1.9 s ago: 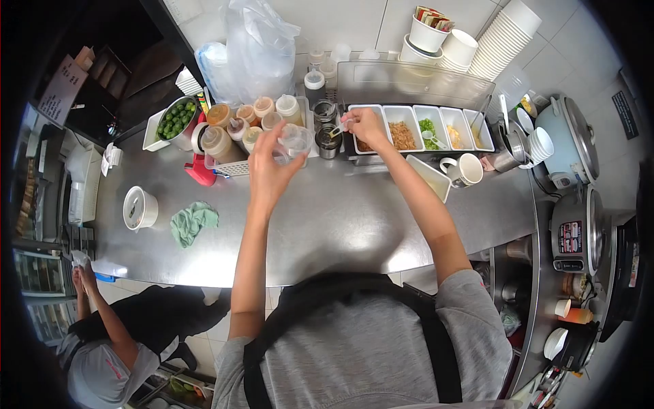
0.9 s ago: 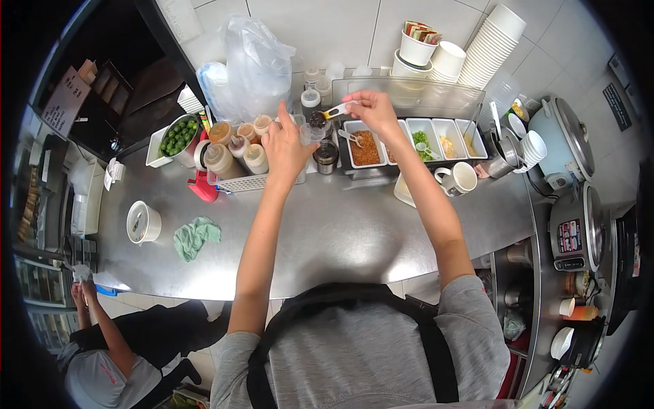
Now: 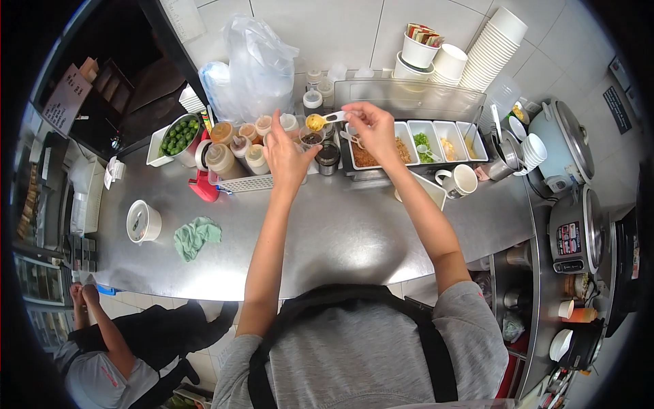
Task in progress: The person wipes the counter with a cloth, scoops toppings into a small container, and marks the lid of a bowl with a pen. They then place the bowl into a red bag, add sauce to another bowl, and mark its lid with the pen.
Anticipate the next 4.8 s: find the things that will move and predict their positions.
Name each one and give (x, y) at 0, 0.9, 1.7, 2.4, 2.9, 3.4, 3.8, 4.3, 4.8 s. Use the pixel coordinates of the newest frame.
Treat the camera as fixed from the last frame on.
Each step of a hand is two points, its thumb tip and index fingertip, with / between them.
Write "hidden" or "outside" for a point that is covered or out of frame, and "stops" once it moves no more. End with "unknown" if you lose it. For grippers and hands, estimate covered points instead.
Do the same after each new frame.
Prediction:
small clear sauce cup with lid: (311, 138) (305, 143) (305, 143) (310, 137) (290, 171) (256, 228) (248, 226) (242, 232) (257, 236)
small yellow measuring spoon: (322, 121) (331, 152) (340, 138) (318, 125) (330, 145) (331, 151) stops
left hand: (316, 148)/(277, 111) (309, 154)/(273, 117) (308, 155)/(276, 115) (317, 146)/(277, 113) (297, 184)/(252, 148) (256, 243)/(227, 199) (217, 228)/(236, 227) (233, 229)/(241, 232) (249, 231)/(252, 234)
right hand: (347, 117)/(344, 110) (335, 145)/(332, 142) (354, 135)/(351, 131) (342, 118)/(338, 112) (342, 136)/(338, 134) (267, 222)/(268, 229) (254, 222)/(254, 229) (242, 228)/(243, 230) (253, 231)/(251, 232)

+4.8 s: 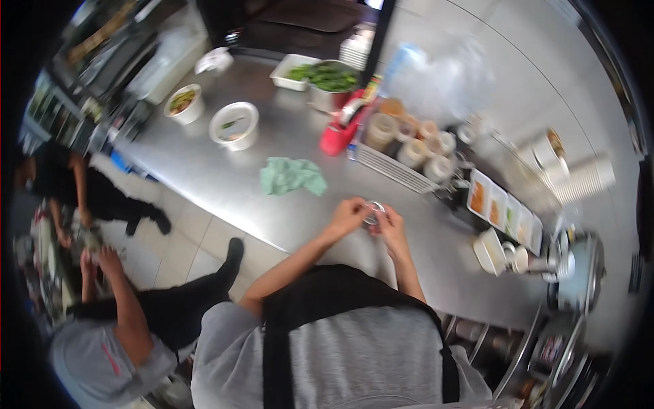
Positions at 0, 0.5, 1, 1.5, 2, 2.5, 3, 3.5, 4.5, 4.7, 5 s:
small clear sauce cup with lid: (373, 215) (367, 215) (362, 206) stops
green cloth: (291, 177) (291, 177) (294, 175) (300, 182) stops
small clear plastic bag: hidden hidden hidden hidden hidden hidden (375, 29) (347, 222) (344, 221) (348, 237) (337, 224)
left hand: (371, 207)/(367, 210) (367, 211)/(359, 210) (292, 189)/(289, 179) (291, 191)/(294, 177) (269, 186)/(272, 173) (297, 208)/(301, 194) (298, 125)/(317, 120) (338, 190)/(338, 177) (320, 183)/(336, 192) (331, 204)/(334, 225) (324, 206)/(314, 206)
right hand: (377, 209)/(371, 208) (367, 217)/(367, 209) (371, 205)/(377, 197) (314, 171)/(309, 162) (426, 34)/(429, 31) (424, 41)/(424, 36) (357, 87)/(353, 74) (373, 200)/(370, 189) (373, 223)/(359, 224) (375, 241)/(370, 244) (361, 233)/(359, 224)

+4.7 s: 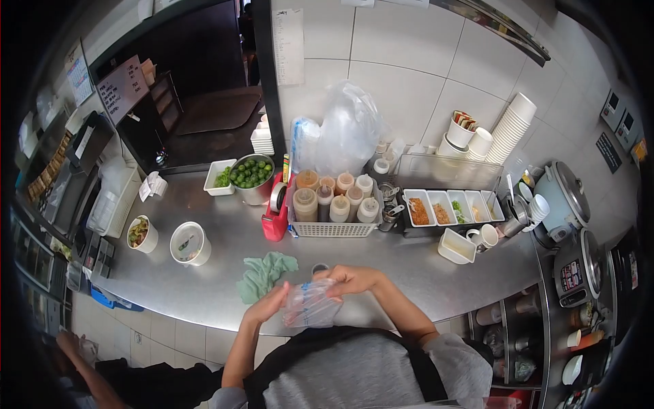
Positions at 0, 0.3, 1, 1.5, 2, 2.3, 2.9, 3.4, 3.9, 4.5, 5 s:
small clear sauce cup with lid: (321, 270) (320, 268) (316, 263) (315, 287) (315, 287) (314, 288) (310, 286) (308, 290) (305, 290) (298, 289) hidden
small clear plastic bag: (311, 304) (298, 297) (302, 290) (315, 289) (317, 287) (315, 288) (310, 285) (310, 288) (305, 287) stops
condiment sachet: hidden hidden hidden hidden hidden hidden hidden (470, 124) (396, 172) (293, 278) hidden
left hand: (286, 283)/(298, 299) (282, 287)/(276, 290) (288, 297)/(288, 281) (308, 297)/(314, 275) (313, 299)/(309, 278) (310, 303)/(307, 279) (303, 295)/(296, 278) (300, 292)/(299, 284) (296, 298)/(294, 276) (294, 297)/(292, 273) (295, 289)/(292, 277)
right hand: (331, 297)/(330, 301) (317, 296)/(314, 290) (324, 257)/(323, 255) (320, 289)/(318, 279) (324, 279)/(317, 269) (436, 138)/(430, 128) (481, 119)/(480, 119) (474, 123)/(476, 121) (418, 165)/(409, 157) (301, 275)/(296, 273) (278, 256)/(267, 255)

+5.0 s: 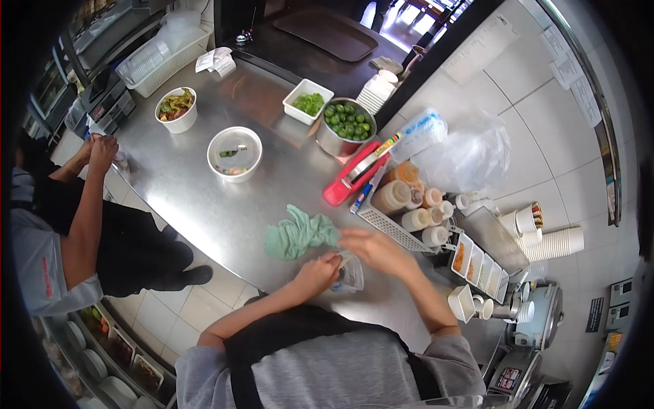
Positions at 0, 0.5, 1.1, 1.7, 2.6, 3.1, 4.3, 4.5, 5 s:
small clear plastic bag: (346, 273) (340, 273) (345, 275) (347, 287) (350, 274) (356, 273) (359, 269) (367, 273) (354, 285)
small green calamansi lime: hidden (330, 114) (347, 242) (349, 285) hidden hidden hidden hidden hidden
left hand: (336, 273)/(339, 259) (333, 276)/(337, 260) (330, 275)/(332, 260) (333, 286)/(345, 266) (322, 292)/(336, 252) (350, 287)/(350, 264) (347, 295)/(350, 268) stops
right hand: (354, 244)/(342, 236) (333, 120)/(327, 108) (343, 250)/(348, 233) (351, 276)/(351, 267) (367, 279)/(371, 265) (388, 268)/(390, 263) (361, 293)/(363, 281) (399, 293)/(396, 279) (362, 266)/(356, 258)

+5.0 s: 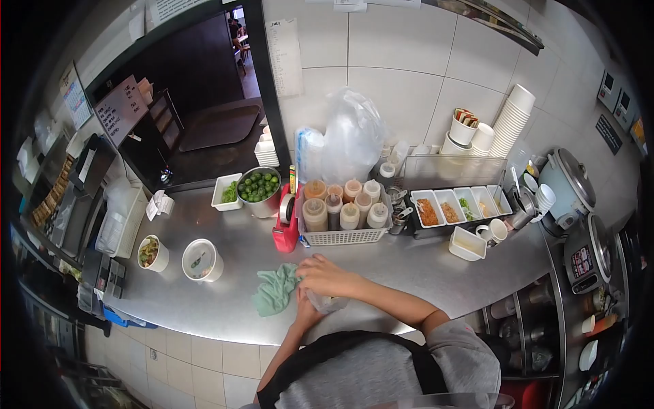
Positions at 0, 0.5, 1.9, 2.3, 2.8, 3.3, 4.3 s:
small clear plastic bag: (326, 299) (325, 288) (315, 276) (331, 273) (338, 282) (330, 274) (354, 290)
left hand: (337, 310)/(328, 291) (337, 310)/(328, 289) (338, 287)/(332, 272) (341, 286)/(335, 275) (336, 286)/(335, 283) (335, 285)/(328, 277) (338, 293)/(340, 287)
right hand: (306, 280)/(297, 277) (344, 260)/(339, 243) (310, 281)/(303, 269) (328, 257)/(326, 252) (346, 285)/(342, 284) (342, 280)/(333, 274) (322, 299)/(318, 306)

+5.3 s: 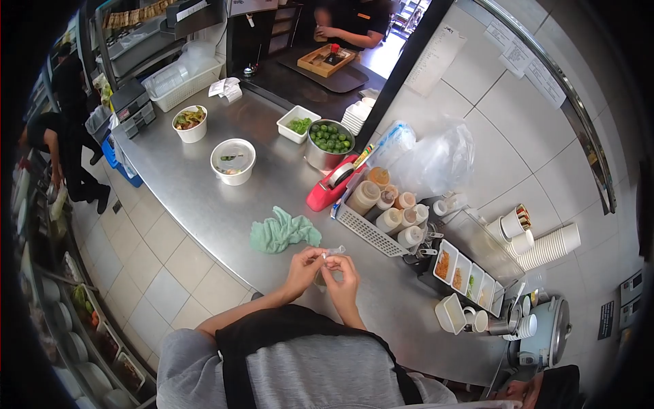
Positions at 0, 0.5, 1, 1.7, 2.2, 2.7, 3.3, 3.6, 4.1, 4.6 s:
green cloth: (283, 231) (283, 231) (283, 231) (283, 231) (283, 231) (282, 242) (298, 272) (290, 265) (290, 258) (290, 258)
small clear plastic bag: (328, 262) (324, 270) (325, 268) (324, 274) (329, 270) (248, 204) (242, 202) stops
left hand: (325, 258)/(328, 254) (326, 264)/(326, 259) (326, 263)/(329, 264) (326, 268)/(327, 265) (327, 270)/(326, 277) (242, 188)/(248, 196) (291, 282)/(294, 273) (264, 267)/(257, 252) unknown
right hand: (326, 265)/(329, 259) (328, 265)/(343, 259) (328, 267)/(342, 259) (331, 272)/(330, 273) (339, 258)/(339, 256) (272, 254)/(272, 233) (301, 272)/(304, 250) (277, 242)/(291, 220) (277, 245)/(285, 223) (278, 244)/(282, 224)

